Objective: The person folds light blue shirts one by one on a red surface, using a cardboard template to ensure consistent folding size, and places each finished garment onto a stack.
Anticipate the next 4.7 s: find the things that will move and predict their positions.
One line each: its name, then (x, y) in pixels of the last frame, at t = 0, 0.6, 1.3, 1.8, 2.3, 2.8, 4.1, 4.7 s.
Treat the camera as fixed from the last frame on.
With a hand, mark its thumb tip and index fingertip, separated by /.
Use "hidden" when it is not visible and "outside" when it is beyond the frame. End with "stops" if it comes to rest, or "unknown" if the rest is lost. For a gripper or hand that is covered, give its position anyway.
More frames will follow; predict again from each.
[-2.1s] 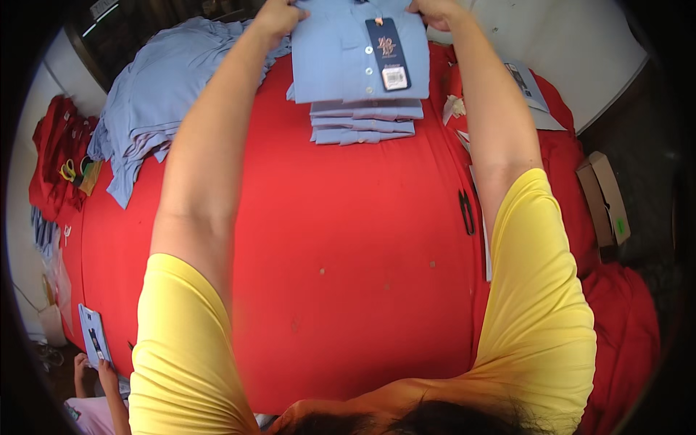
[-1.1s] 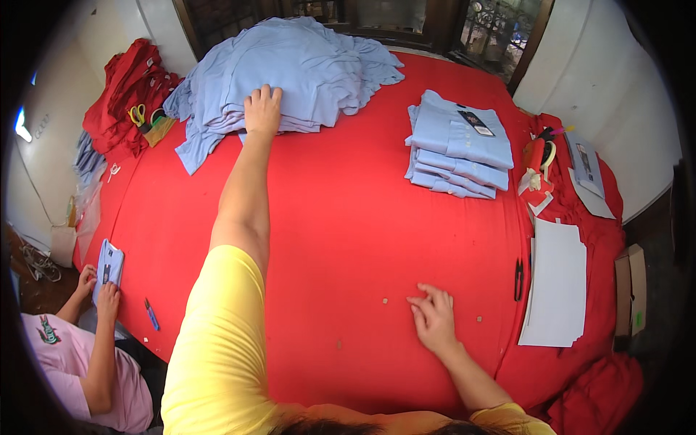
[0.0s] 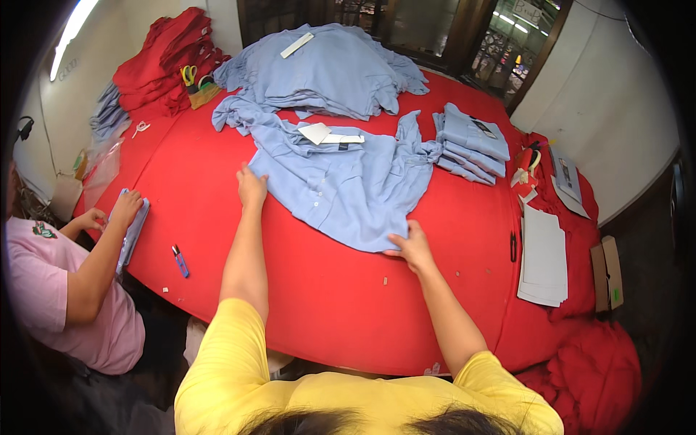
light blue buttoned shirt with white-backed tag: (343, 185) (327, 51) (424, 238) (390, 303) (390, 305) (470, 244) (370, 289) (360, 285)
left hand: (262, 172)/(246, 166) (176, 20)/(177, 23) (252, 223)/(251, 218) (283, 342)/(282, 335) (303, 269)/(306, 251) (362, 69)/(362, 57) (244, 331)/(241, 322) (261, 243)/(260, 236)
right hand: (391, 235)/(398, 223) (497, 26)/(485, 28) (546, 291)/(546, 280) (480, 356)/(487, 350) (484, 299)/(485, 286) (624, 276)/(627, 270) (496, 337)/(504, 332) (473, 224)/(473, 213)

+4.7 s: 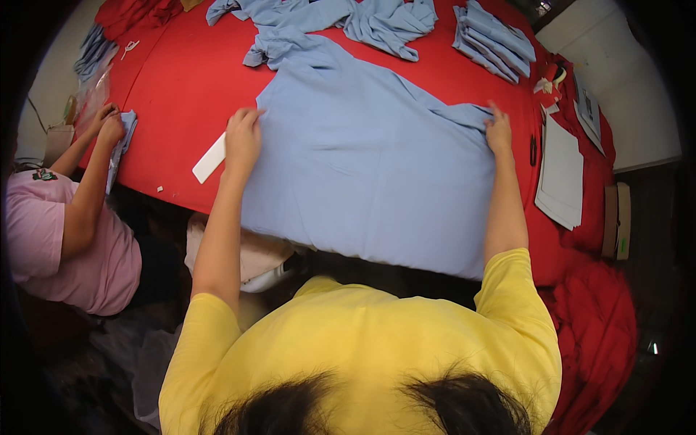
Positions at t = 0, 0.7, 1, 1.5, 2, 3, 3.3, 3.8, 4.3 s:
light blue buttoned shirt with white-backed tag: (370, 169) (377, 160) (377, 160) (377, 160) (377, 160) (377, 160) (377, 160) (377, 160) (389, 155)
cardboard template sheet: (560, 171) (560, 171) (560, 171) (561, 164) (563, 168) (300, 132) (301, 127) (305, 129) (305, 143)
left hand: (262, 118)/(261, 112) (316, 28)/(319, 18) (278, 97)/(280, 84) (253, 142)/(244, 122) (241, 162)/(230, 144) (242, 161)/(230, 143) (238, 164)/(229, 146) (314, 132)/(295, 106) (311, 135)/(290, 108)
right hand: (491, 116)/(491, 106) (483, 117)/(497, 110) (488, 176)/(504, 167) (534, 163)/(546, 160) (544, 159)/(550, 161) (383, 77)/(376, 72) (345, 84)/(342, 80) (347, 91)/(344, 86) (328, 60)/(324, 56)

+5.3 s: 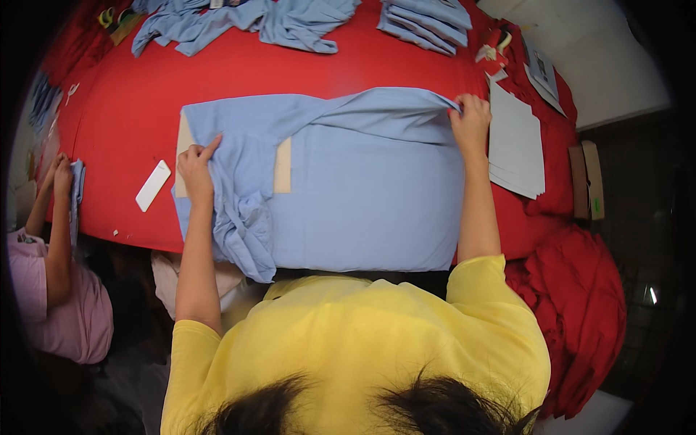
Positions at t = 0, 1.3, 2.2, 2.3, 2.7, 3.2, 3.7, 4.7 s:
light blue buttoned shirt with white-backed tag: (337, 179) (316, 180) (316, 151) (327, 146) (340, 152) (335, 148) (317, 151) (309, 146)
left hand: (208, 158)/(218, 138) (225, 164)/(221, 145) (192, 103)/(220, 127) (188, 102)/(216, 126) (213, 131)/(206, 125) (200, 125)/(194, 134) (203, 127)/(195, 129) (198, 145)/(207, 133)
right hand: (456, 110)/(457, 102) (328, 183)/(312, 168) (222, 142)/(203, 155) (235, 123)/(217, 131) (430, 230)/(436, 221) (464, 131)/(466, 136) (422, 133)/(436, 119) (330, 151)/(301, 152)

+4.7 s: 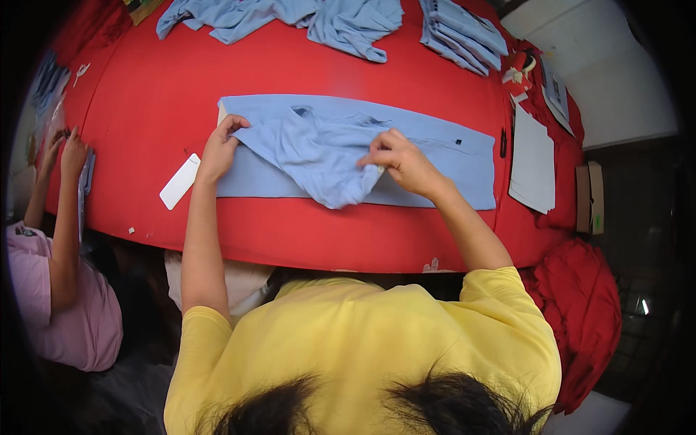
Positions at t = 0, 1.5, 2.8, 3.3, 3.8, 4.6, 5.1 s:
light blue buttoned shirt with white-backed tag: (353, 152) (346, 151) (365, 154) (419, 149) (431, 150) (426, 164) (481, 188)
cardboard template sheet: (222, 112) (222, 112) (222, 112) (222, 112) (222, 112) (398, 207) (527, 162)
left hand: (236, 140)/(246, 128) (388, 151)/(386, 121) (309, 149)/(298, 152) (374, 162)/(356, 166) (406, 122)/(395, 128) (381, 176)/(374, 152) (464, 119)/(469, 102)
right hand: (386, 163)/(361, 161) (417, 172)/(425, 160) (380, 126)/(397, 103) (404, 158)/(417, 130) (456, 180)/(458, 173) (424, 233)/(432, 219) (542, 193)/(549, 180)

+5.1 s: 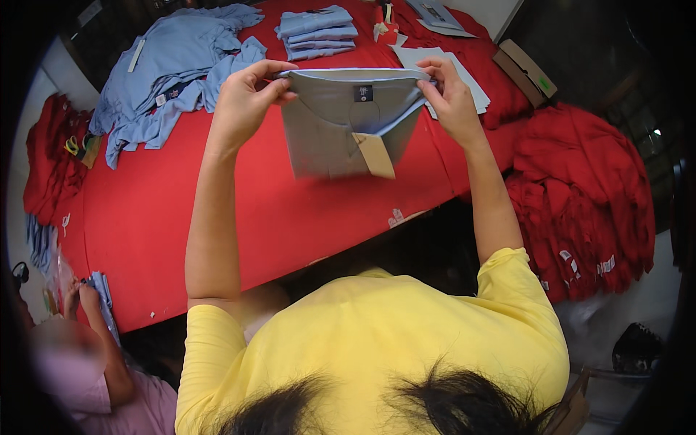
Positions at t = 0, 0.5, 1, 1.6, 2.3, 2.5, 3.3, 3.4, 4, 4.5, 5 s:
light blue buttoned shirt with white-backed tag: (350, 120) (339, 172) (341, 171) (342, 171) (342, 171) (342, 171) (342, 171) (340, 170) (314, 4) (317, 35) (320, 19)
cardboard template sheet: (353, 72) (327, 119) (329, 119) (329, 119) (329, 119) (329, 119) (329, 119) (331, 118) outside hidden hidden
left hand: (291, 87)/(293, 75) (290, 130)/(285, 126) (338, 180)/(324, 155) (336, 173)/(326, 153) (345, 183)/(332, 159) (347, 183)/(333, 160) (294, 158)/(286, 164) (297, 150)/(290, 156) outside (339, 41)/(323, 31) (329, 75)/(307, 56)
right hand: (419, 86)/(415, 71) (371, 119)/(367, 110) (370, 142)/(363, 125) (399, 94)/(401, 70) (338, 35)/(331, 28) (331, 46)/(329, 39) (370, 113)/(373, 103) (376, 135)/(375, 120) outside (341, 30)/(335, 22) (364, 9)/(363, 4)

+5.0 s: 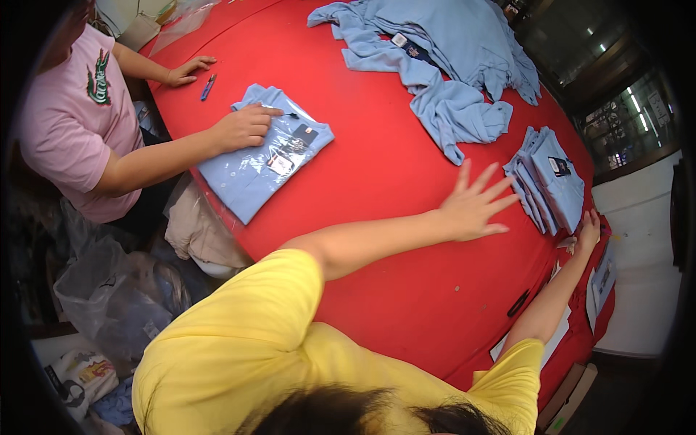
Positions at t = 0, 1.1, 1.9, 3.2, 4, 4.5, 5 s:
light blue long-sleeved shirt with dark tag: (424, 85) (424, 85) (424, 85) (410, 75) (407, 198) (415, 199) (412, 226)
left hand: (502, 232)/(515, 196) (340, 234)/(353, 213) (286, 131)/(290, 115) (275, 185)/(298, 163) (326, 114)/(360, 114) (383, 121)/(391, 107) (280, 155)/(285, 149)
right hand: (585, 212)/(589, 207) (441, 255)/(453, 245) (442, 254)/(454, 245) (448, 156)/(459, 147) (462, 321)/(469, 322) (488, 259)/(496, 256) (478, 285)/(489, 276)

